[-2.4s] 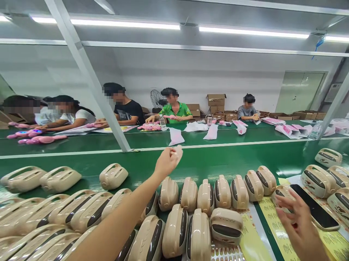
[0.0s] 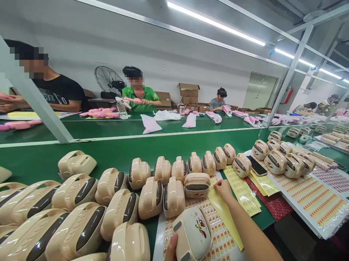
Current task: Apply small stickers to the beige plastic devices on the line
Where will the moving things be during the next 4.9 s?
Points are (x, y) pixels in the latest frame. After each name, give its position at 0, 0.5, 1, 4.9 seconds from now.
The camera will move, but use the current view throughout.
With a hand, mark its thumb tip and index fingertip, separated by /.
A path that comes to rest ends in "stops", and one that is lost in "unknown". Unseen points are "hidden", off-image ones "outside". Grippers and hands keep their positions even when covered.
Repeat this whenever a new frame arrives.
beige plastic device with handle: (193, 234) (193, 235) (194, 236) (254, 184)
yellow sticker backing sheet: (224, 211) (223, 209) (222, 208) (231, 227)
right hand: (213, 184)/(214, 186) (212, 183)/(213, 183) (211, 182)/(212, 182) (212, 198)/(211, 190)

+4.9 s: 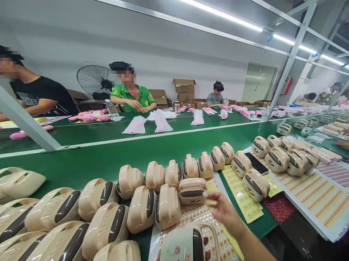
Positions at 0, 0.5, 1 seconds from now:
yellow sticker backing sheet: (232, 236) (225, 214) (226, 214)
right hand: (210, 204)/(209, 194) (213, 179)/(213, 180) (213, 175)/(215, 181)

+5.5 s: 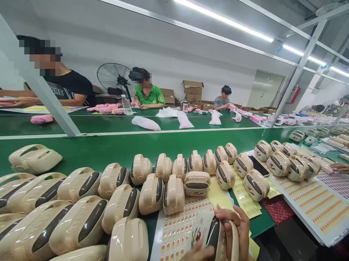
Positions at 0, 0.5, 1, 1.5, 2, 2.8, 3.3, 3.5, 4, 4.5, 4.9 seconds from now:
beige plastic device with handle: (213, 236) (192, 245) (169, 253) (182, 244) (188, 248) (189, 250) (184, 252) (182, 253) (183, 258) (183, 254) (184, 254)
yellow sticker backing sheet: (221, 199) (221, 199) (220, 210) (231, 221) stops
right hand: (230, 224)/(233, 207) (218, 211)/(217, 204) (212, 190)/(212, 187) (228, 260)/(220, 257) (213, 244)/(213, 249) (201, 251)/(210, 230) outside/(213, 255) outside (205, 260)/(200, 251) (205, 253)/(202, 240) (204, 253)/(203, 237)

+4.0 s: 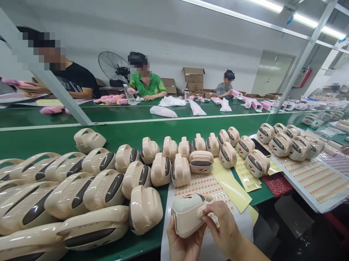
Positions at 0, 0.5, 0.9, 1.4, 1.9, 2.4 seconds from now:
beige plastic device with handle: (190, 214) (190, 212) (190, 212) (189, 210) (198, 220) (201, 223)
left hand: (178, 216)/(187, 200) (178, 213)/(189, 200) (179, 213)/(189, 200) (178, 211)/(188, 199) (199, 242)/(185, 198) (192, 249)/(192, 205)
right hand: (208, 217)/(203, 208) (208, 212)/(206, 202) (208, 212)/(206, 199) (207, 214)/(207, 197) (208, 198)/(211, 199) (201, 212)/(204, 213)

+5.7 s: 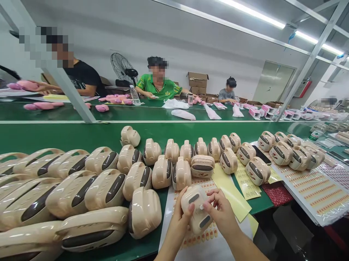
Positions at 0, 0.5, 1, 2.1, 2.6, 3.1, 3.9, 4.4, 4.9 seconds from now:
beige plastic device with handle: (197, 209) (197, 207) (189, 220) (222, 140) (208, 131) (217, 133) stops
beige plastic device with handle: (202, 166) (202, 166) (202, 166) (202, 166) (202, 166) (201, 169) (199, 214) (179, 219) (190, 217)
yellow sticker backing sheet: (232, 191) (232, 191) (224, 190) (226, 188) stops
left hand: (189, 200)/(187, 189) (189, 201)/(186, 189) (167, 217)/(179, 211) unknown
right hand: (202, 201)/(205, 206) (203, 206)/(203, 211) (219, 171)/(217, 174) (234, 138)/(234, 140) (207, 128)/(210, 127) (207, 165)/(207, 164) (223, 197)/(218, 199) (223, 229)/(216, 223) (210, 215)/(211, 220)

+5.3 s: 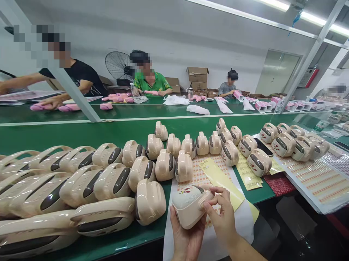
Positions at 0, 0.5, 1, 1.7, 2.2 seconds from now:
beige plastic device with handle: (191, 205) (190, 205) (194, 207) (199, 214) (204, 220)
left hand: (178, 207)/(185, 193) (178, 205)/(189, 194) (179, 206)/(190, 195) (205, 235)/(186, 195) (202, 243)/(196, 200)
right hand: (205, 203)/(206, 209) (205, 205)/(201, 198) (217, 197)/(213, 189) (216, 197)/(218, 201) (205, 206)/(207, 208)

